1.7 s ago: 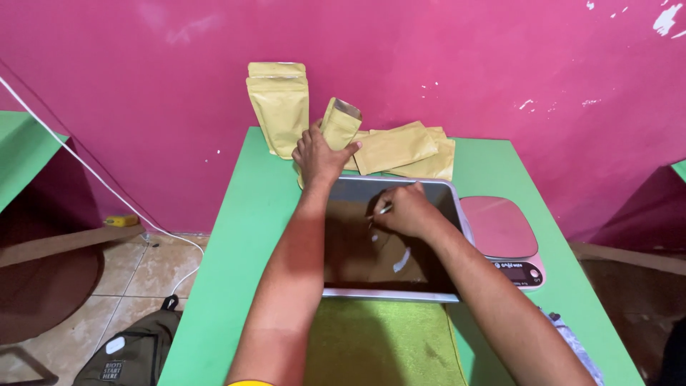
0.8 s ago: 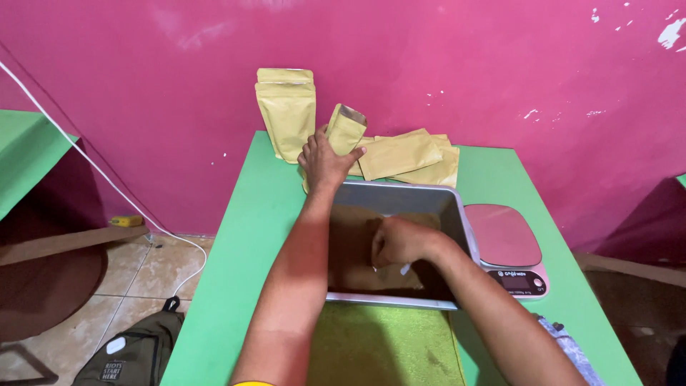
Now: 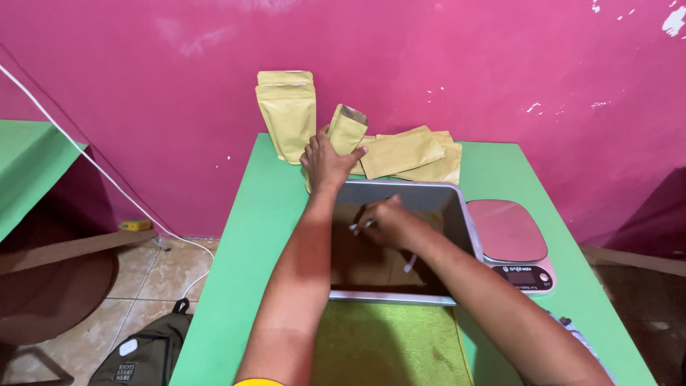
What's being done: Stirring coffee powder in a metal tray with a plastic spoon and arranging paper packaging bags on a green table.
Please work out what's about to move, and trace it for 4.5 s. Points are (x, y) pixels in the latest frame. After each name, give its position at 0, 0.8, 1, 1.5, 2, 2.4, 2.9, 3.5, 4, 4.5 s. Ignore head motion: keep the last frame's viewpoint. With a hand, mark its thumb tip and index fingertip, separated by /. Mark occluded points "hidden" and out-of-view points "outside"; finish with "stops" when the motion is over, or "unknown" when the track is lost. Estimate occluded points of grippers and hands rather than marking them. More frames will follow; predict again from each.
white plastic spoon: (361, 225) (387, 226) (382, 209) (352, 216) (366, 200) (346, 207) (420, 207) (390, 267) (398, 219) (378, 241)
right hand: (361, 230)/(356, 233) (388, 223)/(392, 219) (395, 210)/(396, 207) (371, 218)/(363, 214) (386, 200)/(380, 198) (365, 210)/(358, 210) (439, 203)/(438, 199) (393, 271)/(394, 264) (406, 218)/(410, 214) (371, 244)/(375, 242)

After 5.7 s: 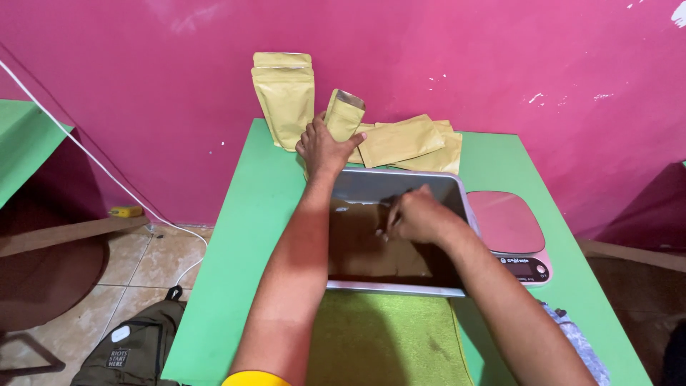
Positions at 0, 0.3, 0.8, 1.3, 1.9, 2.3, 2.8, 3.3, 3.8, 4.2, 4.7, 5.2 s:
white plastic spoon: (390, 228) (376, 237) (367, 197) (374, 239) (394, 246) (391, 208) (381, 208) (375, 226) (382, 251) (385, 231) (383, 203) (372, 224)
right hand: (386, 233)/(388, 233) (371, 240)/(373, 235) (382, 199)/(385, 199) (365, 241)/(372, 239) (394, 243)/(400, 236) (393, 212)/(399, 210) (380, 212)/(390, 209) (380, 228)/(380, 221) (377, 252)/(381, 244) (385, 234)/(388, 233) (388, 203)/(393, 203) (370, 230)/(373, 225)

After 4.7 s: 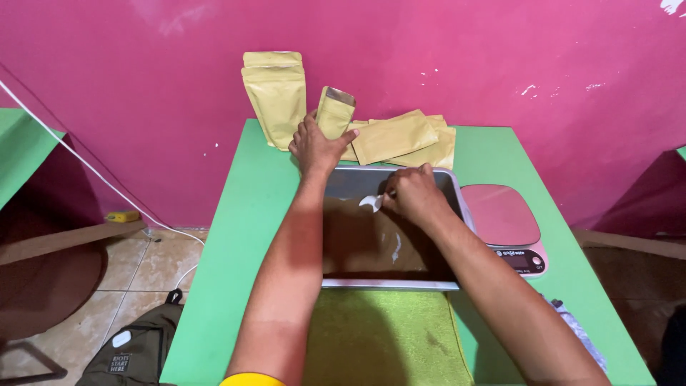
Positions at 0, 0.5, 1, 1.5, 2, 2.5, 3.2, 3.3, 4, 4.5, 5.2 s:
white plastic spoon: (376, 200) (366, 221) (366, 225) (371, 194) (363, 231) (397, 206) (411, 261) (386, 258) (382, 206) (370, 226) (374, 233)
right hand: (381, 200)/(386, 200) (364, 228)/(367, 222) (363, 240)/(365, 237) (377, 193)/(382, 193) (353, 241)/(352, 239) (406, 207)/(413, 204) (417, 259)/(417, 260) (382, 255)/(385, 253) (385, 202)/(390, 200) (373, 223)/(374, 219) (371, 227)/(376, 224)

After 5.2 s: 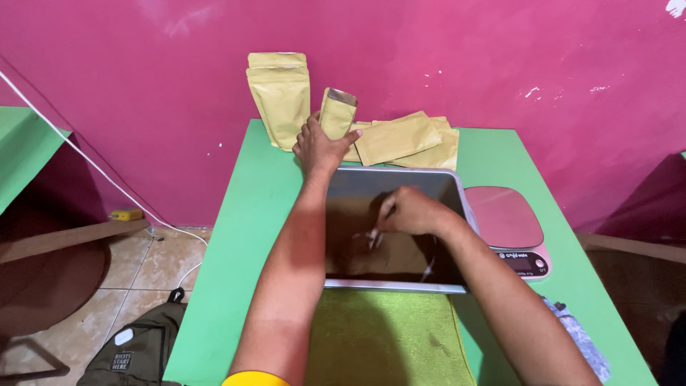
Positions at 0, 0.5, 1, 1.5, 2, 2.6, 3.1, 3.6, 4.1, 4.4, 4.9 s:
white plastic spoon: (377, 233) (352, 216) (377, 207) (372, 247) (373, 199) (381, 209) (375, 241) (369, 223) (373, 210) (353, 214) (368, 231)
right hand: (375, 227)/(379, 224) (352, 227)/(352, 227) (374, 211)/(379, 207) (364, 250)/(367, 246) (377, 200)/(381, 199) (382, 211)/(389, 206) (374, 241)/(372, 240) (367, 232)/(368, 229) (373, 211)/(379, 209) (352, 222)/(351, 222) (362, 236)/(367, 231)

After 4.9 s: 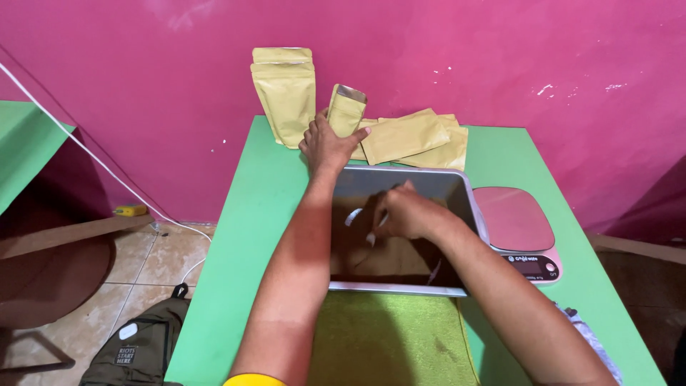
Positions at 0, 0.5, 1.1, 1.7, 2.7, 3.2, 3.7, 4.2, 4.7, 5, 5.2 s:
white plastic spoon: (375, 232) (373, 237) (362, 218) (357, 198) (419, 215) (422, 221) (427, 219) (421, 212) (422, 220) (431, 268) (417, 256)
open kraft paper pouch: (342, 118) (343, 118) (343, 119) (345, 119) (339, 123) (339, 119) (344, 117) (342, 115) (344, 113) (349, 69) (347, 113)
left hand: (370, 132)/(328, 111) (370, 132)/(328, 112) (371, 131)/(329, 112) (372, 130)/(330, 111) (367, 128)/(324, 111) (366, 128)/(326, 111) (371, 127)/(330, 110) (367, 125)/(331, 109) (369, 122)/(326, 100) (383, 92)/(324, 50) (376, 134)/(318, 72)
right hand: (369, 236)/(374, 231) (361, 249)/(361, 245) (362, 230)/(360, 229) (369, 201)/(369, 201) (436, 216)/(433, 209) (438, 217)/(434, 213) (442, 217)/(438, 213) (438, 210)/(435, 210) (439, 214)/(437, 212) (454, 254)/(432, 261) (425, 252)/(415, 256)

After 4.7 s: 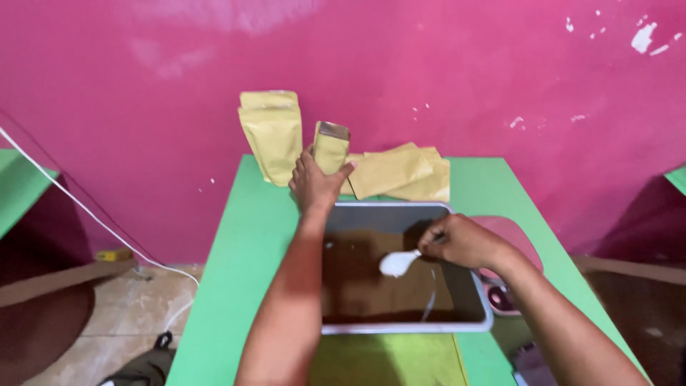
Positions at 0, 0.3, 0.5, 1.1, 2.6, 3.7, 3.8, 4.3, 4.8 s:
white plastic spoon: (407, 258) (419, 307) (404, 295) (398, 270) (427, 273) (396, 261) (417, 247) (411, 278) (402, 293)
open kraft paper pouch: (328, 155) (329, 118) (328, 159) (333, 182) (310, 186) stops
left hand: (352, 164)/(310, 144) (362, 139)/(306, 102) (356, 178)/(300, 123) (343, 207)/(338, 157) (331, 201)/(304, 167) stops
right hand: (423, 252)/(421, 249) (440, 292)/(419, 300) (411, 291)/(401, 296) (417, 266)/(403, 269) (437, 270)/(434, 267) (414, 260)/(405, 256) (428, 249)/(425, 245) (426, 276)/(423, 273) (401, 290)/(392, 287)

